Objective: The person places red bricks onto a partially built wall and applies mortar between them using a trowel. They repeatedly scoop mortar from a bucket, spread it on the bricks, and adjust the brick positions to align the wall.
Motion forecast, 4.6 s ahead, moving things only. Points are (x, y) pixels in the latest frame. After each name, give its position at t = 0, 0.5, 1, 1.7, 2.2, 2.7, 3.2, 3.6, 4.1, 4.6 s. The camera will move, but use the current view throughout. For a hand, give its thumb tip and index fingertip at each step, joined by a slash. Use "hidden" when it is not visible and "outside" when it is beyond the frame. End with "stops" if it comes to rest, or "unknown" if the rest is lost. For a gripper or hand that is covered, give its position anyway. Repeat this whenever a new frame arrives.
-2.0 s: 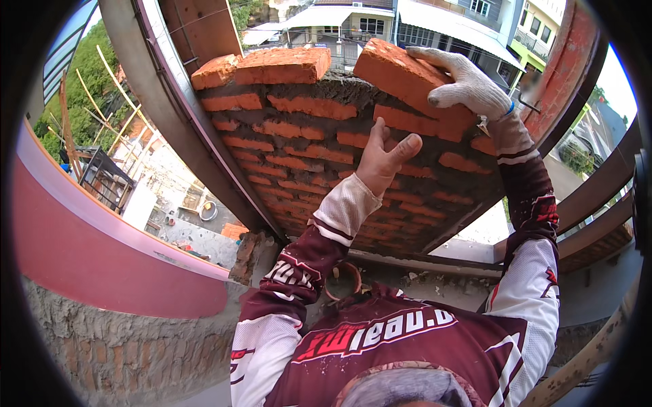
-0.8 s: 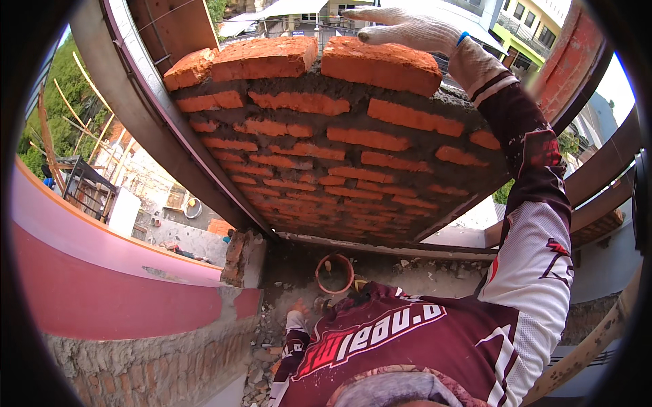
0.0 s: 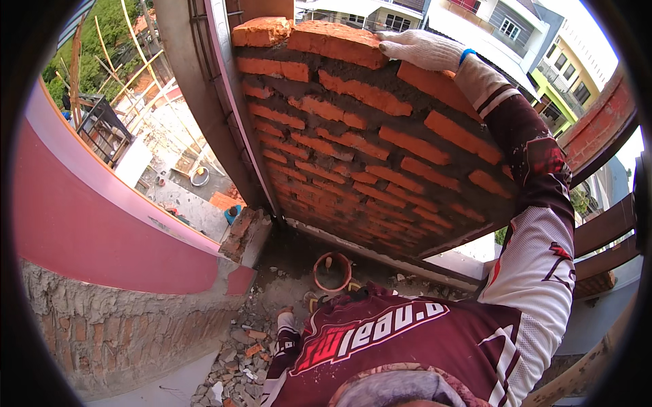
left hand: (296, 304)/(292, 311) (291, 313)/(288, 321) (288, 310)/(287, 316) (276, 295)/(275, 299) (274, 304)/(273, 310) (301, 313)/(302, 320) (365, 320)/(371, 323) (380, 335)/(379, 346) (366, 399)/outside (375, 400)/(373, 403)
right hand: (380, 47)/(379, 38) (365, 40)/(369, 38) (387, 29)/(382, 12) (399, 48)/(411, 26) (373, 281)/(377, 278) (395, 284)/(398, 281) (424, 284)/(425, 281) (420, 276)/(418, 275) (424, 278)/(425, 277) (424, 279)/(424, 278)

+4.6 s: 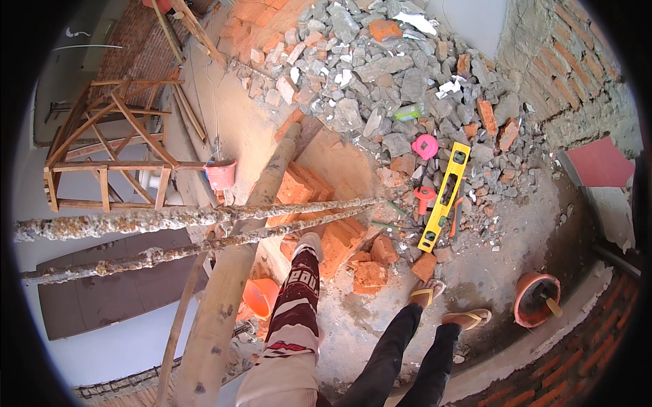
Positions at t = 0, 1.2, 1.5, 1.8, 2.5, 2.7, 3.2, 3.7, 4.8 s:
red clay brick: (316, 234) outside hidden hidden hidden hidden hidden hidden hidden
left hand: (317, 256)/(313, 248) (515, 403)/(518, 358) unknown
right hand: outside/(444, 403) outside unknown

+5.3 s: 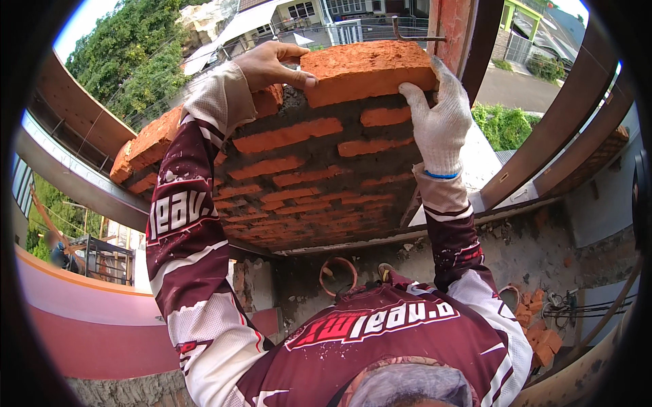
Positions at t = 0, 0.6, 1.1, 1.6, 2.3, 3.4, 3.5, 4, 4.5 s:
red clay brick: (263, 101) (263, 101) (263, 101) (263, 101) (263, 101) (230, 103) stops
red clay brick: (368, 72) (358, 75) (364, 72) (365, 72) (365, 72) (385, 65) (385, 65) (353, 72) (355, 70)
left hand: (312, 85)/(311, 60) (314, 79)/(316, 53) (314, 83)/(314, 59) (310, 81)/(311, 57) (318, 76)/(307, 46) (200, 144)/(182, 123) (201, 145)/(181, 123) (206, 164)/(181, 145) (299, 284)/(288, 272)
right hand: (400, 84)/(434, 61) (314, 34)/(323, 27) (321, 57)/(336, 45) (325, 77)/(343, 64) (332, 75)/(340, 45) (261, 103)/(262, 62) (261, 102)/(265, 59) (304, 95)/(325, 66) (312, 92)/(325, 52)

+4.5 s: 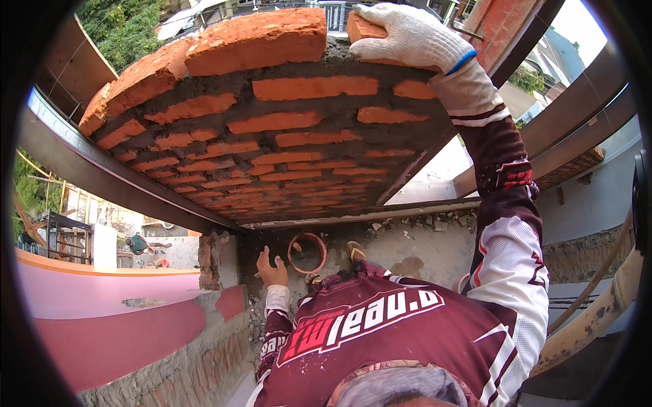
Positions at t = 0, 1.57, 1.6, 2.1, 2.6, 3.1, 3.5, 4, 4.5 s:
red clay brick: (392, 41) (410, 44) (410, 44) (410, 44) hidden hidden hidden hidden hidden
wooden-handled trowel: (297, 247) (297, 247) (297, 247) (297, 247) (297, 247) (299, 251) (306, 244) (308, 253) (315, 238)
left hand: (276, 259)/(265, 247) (303, 312)/(294, 312) (304, 315)/(294, 314) (358, 294)/(366, 301) (380, 298)/(380, 306) (371, 303)/(365, 308) (312, 283)/(309, 286) (302, 255)/(290, 257) (317, 254)/(318, 263)
right hand: (357, 49)/(370, 16) (371, 243)/(379, 247) (366, 235)/(375, 237) (381, 225)/(385, 225) (339, 245)/(345, 248) (294, 246)/(296, 249) (317, 242)/(320, 239) (331, 252)/(330, 249) (337, 242)/(336, 236)

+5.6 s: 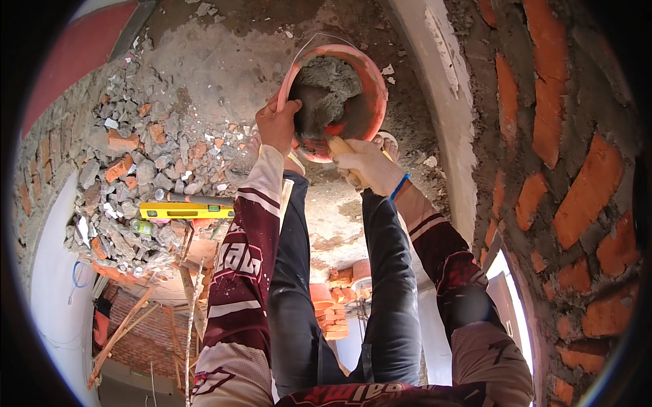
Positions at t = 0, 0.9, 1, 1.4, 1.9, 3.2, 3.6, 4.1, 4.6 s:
orange mortar bucket: (333, 103) (348, 96) (345, 96) (341, 97) (342, 100) (341, 105) (340, 107) (349, 102) (349, 105)
wooden-handled trowel: (331, 137) (380, 120) (398, 85) (349, 100) (361, 63) (338, 135) (338, 139) (346, 124) (369, 122)
left hand: (296, 101)/(297, 96) (322, 96)/(326, 92) (320, 94)/(324, 88) (312, 93)/(313, 80) (315, 103)/(316, 88) (311, 118)/(306, 99) (306, 128)/(304, 109) (326, 115)/(314, 88) (326, 112)/(327, 108)
right hand: (336, 159)/(339, 163) (400, 142)/(409, 138) (409, 130)/(422, 122) (361, 117)/(369, 109) (394, 88)/(399, 85) (359, 156)/(365, 146) (361, 137)/(346, 155) (359, 137)/(373, 133) (392, 137)/(394, 134)

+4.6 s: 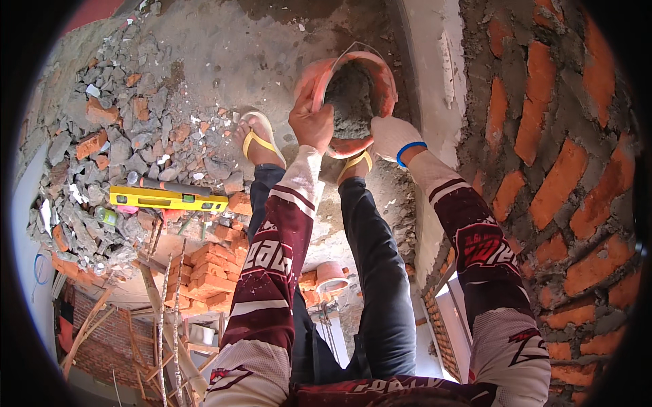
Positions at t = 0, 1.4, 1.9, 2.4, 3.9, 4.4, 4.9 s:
orange mortar bucket: (348, 103) (353, 102) (341, 102) (351, 99) (342, 109) (354, 106) (295, 132)
wooden-handled trowel: (367, 120) (377, 106) (337, 139) (360, 112) (337, 145) (353, 126) (378, 170)
left hand: (326, 106)/(327, 103) (340, 104)/(337, 105) (310, 109)/(309, 102) (329, 109)/(318, 89) (312, 122)/(309, 109) (330, 121)/(319, 98) (284, 164)/(281, 152)
right hand: (381, 137)/(382, 135) (391, 115)/(393, 111) (341, 147)/(342, 151) (362, 122)/(368, 126) (346, 154)/(343, 158) (354, 138)/(361, 135) (398, 220)/(408, 206)

